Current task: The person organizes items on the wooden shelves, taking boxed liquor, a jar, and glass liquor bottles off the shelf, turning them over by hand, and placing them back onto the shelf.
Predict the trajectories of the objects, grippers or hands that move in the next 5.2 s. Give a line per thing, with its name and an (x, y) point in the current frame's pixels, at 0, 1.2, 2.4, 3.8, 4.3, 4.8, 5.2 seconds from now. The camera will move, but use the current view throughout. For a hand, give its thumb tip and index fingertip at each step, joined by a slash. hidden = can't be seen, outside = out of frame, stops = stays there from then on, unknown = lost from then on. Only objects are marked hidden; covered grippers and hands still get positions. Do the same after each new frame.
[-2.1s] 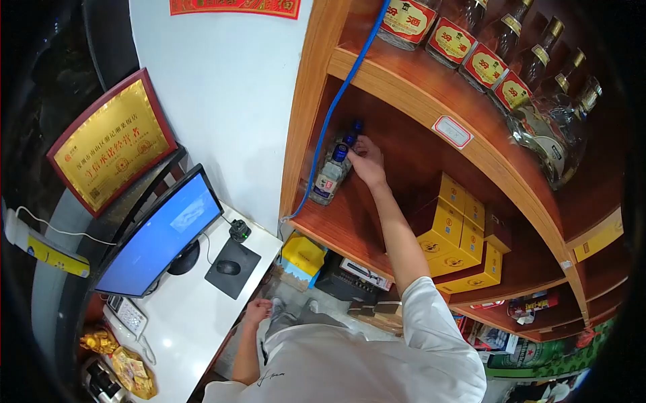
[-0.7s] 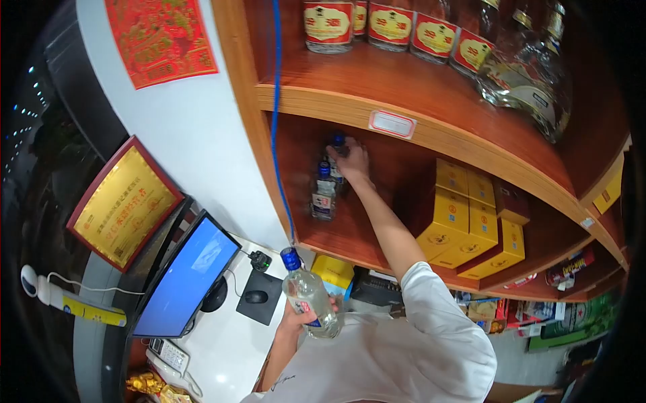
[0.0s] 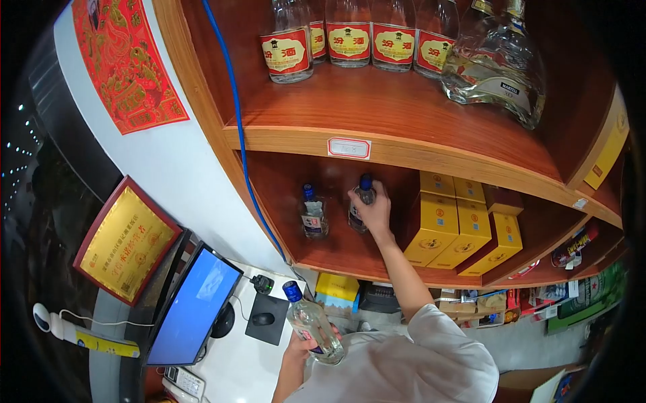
clear liquor bottle with blue cap: (314, 327) (452, 384) (583, 314) (583, 248) stops
clear liquor bottle with blue cap: (361, 206) (471, 391) (585, 330) (589, 254) (588, 249) stops
left hand: (314, 345)/(323, 316) (440, 396)/(453, 378) (580, 324)/(578, 317) (583, 258)/(580, 248) (580, 259)/(579, 260) stops
right hand: (352, 194)/(368, 184) outside/(458, 395) (579, 335)/(580, 331) (588, 263)/(587, 252) (586, 260)/(587, 248) (585, 256)/(585, 243) (584, 256)/(585, 243)

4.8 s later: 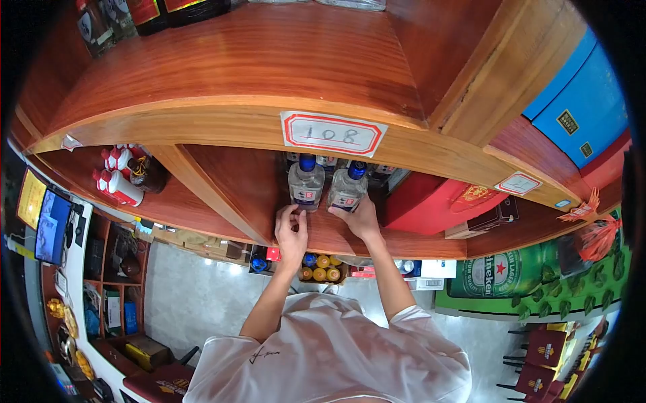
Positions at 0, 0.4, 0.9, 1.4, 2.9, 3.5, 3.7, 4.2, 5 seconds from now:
clear liquor bottle with blue cap: (306, 184) (304, 182) (294, 178) stops
clear liquor bottle with blue cap: (347, 188) (340, 187) (325, 185) (326, 182) (326, 173) stops
left hand: (302, 213)/(297, 207) (310, 207)/(303, 210) (305, 197)/(298, 191) (305, 201)/(297, 193) (242, 357)/(244, 360) (191, 343)/(194, 344) (177, 349)/(180, 350) (171, 353)/(176, 356) (98, 277)/(101, 277)
right hand: (330, 211)/(349, 184) (323, 209)/(341, 182) (311, 198)/(332, 172) (319, 199)/(341, 176) (335, 205)/(346, 192) (166, 310)/(169, 309) (149, 298)/(154, 297) (186, 275)/(191, 276) (55, 170)/(59, 152)

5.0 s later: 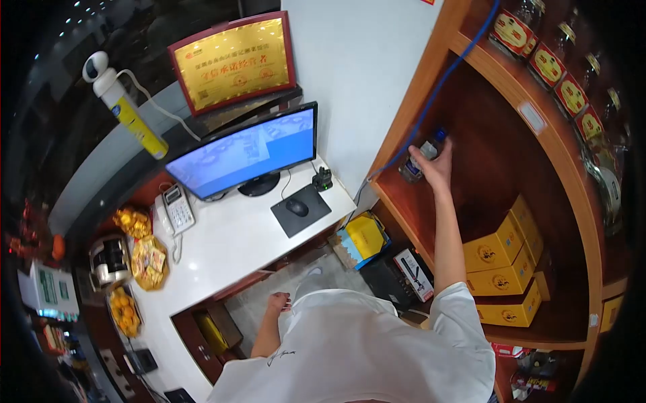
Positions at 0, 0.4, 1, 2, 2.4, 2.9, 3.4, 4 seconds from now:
clear liquor bottle with blue cap: (422, 157) (425, 171) (413, 397) outside outside outside (531, 402) (538, 390)
left hand: (289, 294)/(290, 296) (305, 258)/(307, 258) outside/(400, 397) outside outside outside outside/(530, 398) (523, 399)/(528, 393)
right hand: (414, 148)/(442, 134) (416, 167)/(438, 159) outside outside outside outside outside (531, 397)/(539, 394)

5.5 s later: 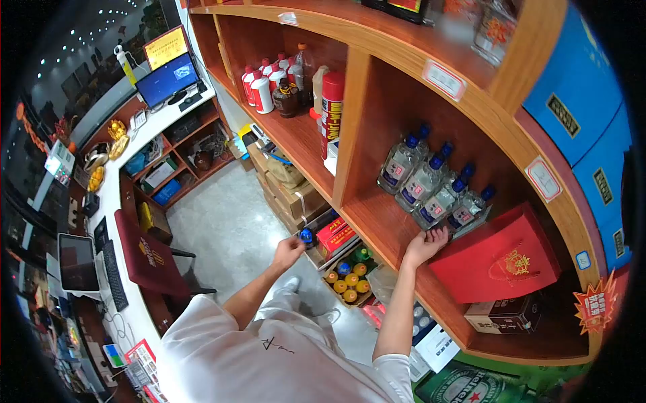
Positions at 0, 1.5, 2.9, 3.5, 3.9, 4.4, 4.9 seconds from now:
yellow and red liquor box: hidden (269, 75) (241, 80) (219, 97) (210, 73) (233, 49) (236, 44)
left hand: (303, 246)/(301, 248) (183, 258)/(184, 261) (199, 87)/(205, 87) (199, 92)/(218, 79) (199, 72)/(207, 65) (217, 55)/(221, 53) (222, 59)/(227, 52)
right hand: (426, 231)/(444, 226) (248, 227)/(251, 232) (207, 68)/(216, 46) (190, 77)/(196, 57) (182, 55)/(188, 40) (211, 41)/(219, 28) (221, 41)/(230, 29)

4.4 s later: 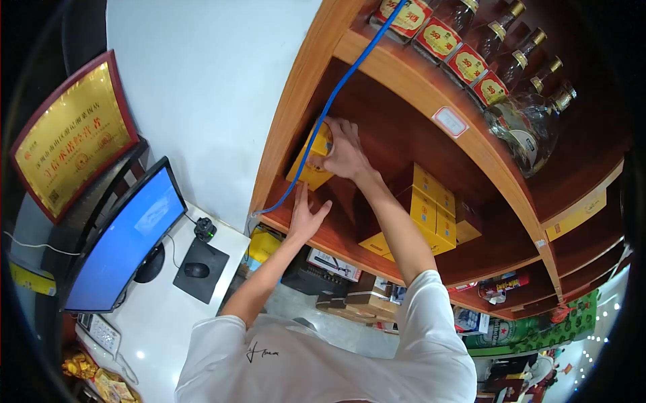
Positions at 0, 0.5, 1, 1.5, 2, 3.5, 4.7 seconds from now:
yellow and red liquor box: (314, 159) (320, 147) (318, 145) (321, 144) (335, 125) stops
yellow and red liquor box: (404, 220) (404, 220) (404, 220) (406, 228) (388, 248) (304, 169) (311, 173)
yellow and red liquor box: (422, 183) (422, 183) (422, 183) (422, 183) (422, 183) (404, 197) (361, 160)
left hand: (329, 202)/(303, 180) (332, 205)/(314, 176) (326, 203)/(315, 173) (322, 209)/(325, 188) (326, 240)/(328, 232) (325, 237)/(309, 199) (323, 242)/(309, 202)
right hand: (312, 162)/(323, 119) (326, 159)/(360, 135) (320, 177)/(329, 167) (391, 236)/(425, 208) (392, 269)/(405, 247) (403, 203)/(421, 166) (352, 177)/(374, 165)

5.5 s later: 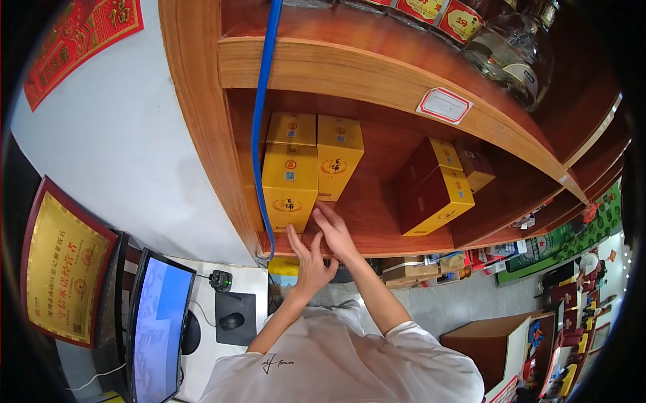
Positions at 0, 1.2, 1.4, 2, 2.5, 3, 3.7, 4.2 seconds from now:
yellow and red liquor box: (290, 189) (318, 190) stops
yellow and red liquor box: (437, 201) (444, 205) (446, 205) (444, 203) (384, 203) (379, 194) stops
yellow and red liquor box: (431, 161) (431, 161) (431, 161) (431, 161) (431, 161) (431, 161) (440, 182) (441, 186)
left hand: (337, 256)/(317, 229) (339, 251)/(339, 234) (338, 254)/(338, 237) (344, 256)/(343, 238) (348, 261)/(337, 243) (360, 247)/(353, 234) (450, 182)/(460, 156) (449, 192)/(462, 161)
right hand: (317, 211)/(319, 199) (436, 231)/(451, 214) (433, 229)/(437, 209) (418, 230)/(425, 212) (354, 235)/(375, 205) (360, 232)/(370, 201) (422, 223)/(423, 217) (420, 223)/(421, 218)

